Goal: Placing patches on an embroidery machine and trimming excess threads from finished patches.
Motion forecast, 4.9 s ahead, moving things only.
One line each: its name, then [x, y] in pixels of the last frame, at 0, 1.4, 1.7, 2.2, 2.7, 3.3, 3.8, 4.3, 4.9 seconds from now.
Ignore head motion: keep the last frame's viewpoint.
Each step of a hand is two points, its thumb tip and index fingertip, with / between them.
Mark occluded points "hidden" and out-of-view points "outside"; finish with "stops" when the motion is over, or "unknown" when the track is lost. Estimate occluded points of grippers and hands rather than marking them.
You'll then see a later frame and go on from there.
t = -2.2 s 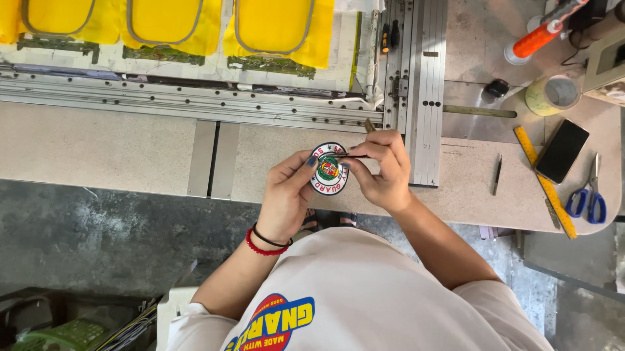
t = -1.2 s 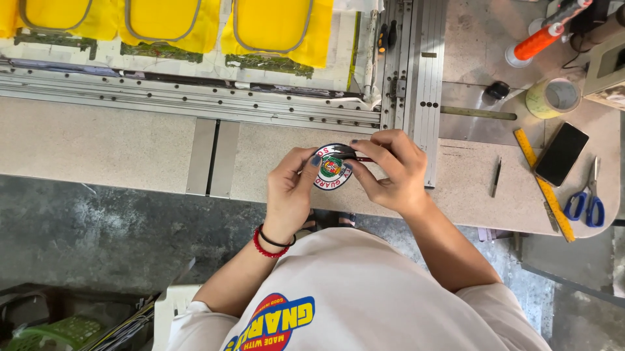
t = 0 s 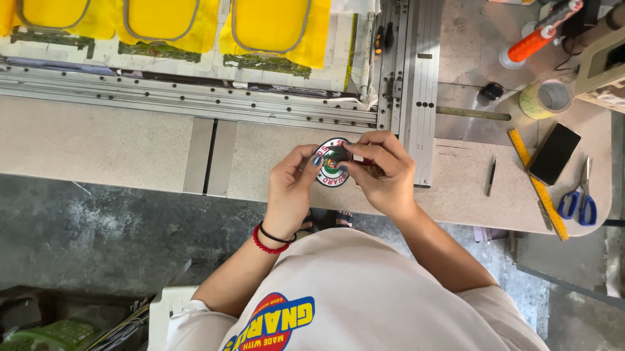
round security guard patch: [332, 163] [331, 151] [336, 148] [334, 145] [332, 149] [336, 147] [339, 154] stops

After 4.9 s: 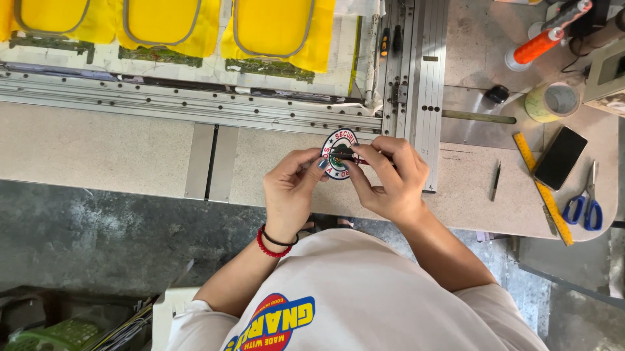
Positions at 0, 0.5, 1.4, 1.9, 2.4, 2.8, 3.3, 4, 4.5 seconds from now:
round security guard patch: [340, 154] [339, 156] [341, 161] [341, 162] [325, 172] [324, 173] [322, 178] stops
dark thread snips with tag: [356, 157] [358, 157] [358, 156] [376, 156] [358, 152] [358, 152] [359, 156] stops

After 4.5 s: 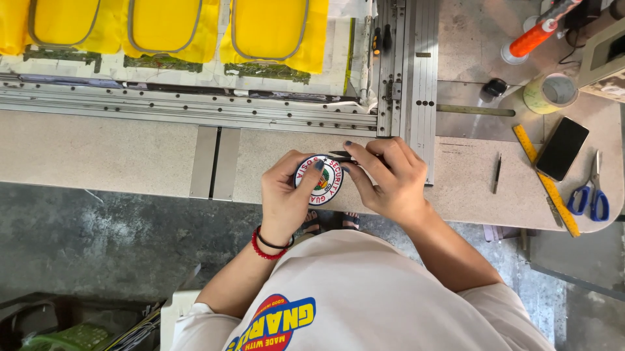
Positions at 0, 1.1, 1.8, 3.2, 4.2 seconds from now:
round security guard patch: [318, 180] [342, 162] [371, 180] [347, 162] [292, 145]
dark thread snips with tag: [354, 159] [390, 152] [420, 168] [386, 161] [332, 134]
left hand: [319, 162]/[323, 160] [345, 148]/[336, 158] [378, 166]/[382, 164] [325, 147]/[324, 144] [297, 168]/[278, 134]
right hand: [349, 156]/[346, 143] [384, 153]/[383, 144] [417, 164]/[422, 149] [359, 163]/[369, 166] [309, 143]/[322, 145]

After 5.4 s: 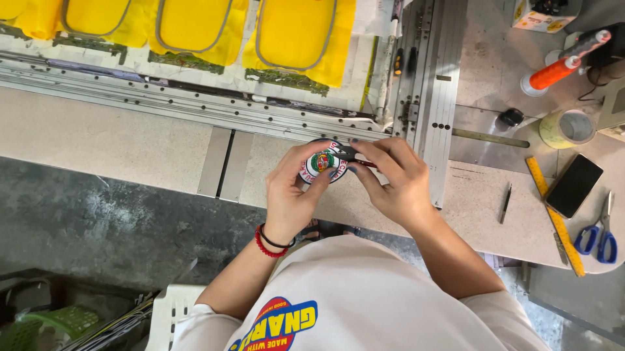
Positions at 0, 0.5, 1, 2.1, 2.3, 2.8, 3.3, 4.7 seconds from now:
round security guard patch: [323, 162] [330, 162] [331, 162] [350, 141] [350, 132] [314, 131] [253, 137] [217, 184]
dark thread snips with tag: [356, 158] [351, 159] [352, 161] [385, 127] [379, 118] [328, 118] [265, 122] [224, 168]
left hand: [332, 169]/[327, 141] [330, 164]/[320, 145] [332, 163]/[321, 150] [332, 144]/[325, 126] [310, 156]/[316, 154] [274, 180]/[282, 191] [134, 232]/[178, 234] [15, 193]/[63, 186]
right hand: [355, 157]/[353, 141] [349, 160]/[349, 147] [349, 160]/[349, 148] [365, 132]/[377, 137] [359, 126]/[368, 130] [322, 126]/[331, 132] [263, 133]/[266, 128] [222, 171]/[230, 161]

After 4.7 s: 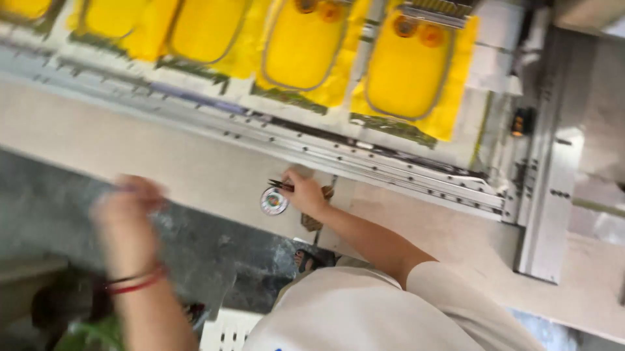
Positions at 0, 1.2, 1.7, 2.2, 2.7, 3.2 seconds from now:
round security guard patch: [274, 201] [329, 176] [345, 210] [352, 222] [357, 209] [353, 206]
dark thread snips with tag: [283, 185] [360, 190] [382, 203] [393, 214] [410, 204] [380, 208]
left hand: [116, 211]/[154, 204] [322, 162]/[324, 161] [328, 164]/[334, 167] [340, 185]/[342, 190] [345, 200]/[351, 196] [340, 198]/[347, 196]
right hand: [281, 189]/[289, 179] [344, 190]/[344, 187] [356, 209]/[367, 223] [361, 223]/[371, 238] [368, 208]/[368, 206] [375, 203]/[372, 190]

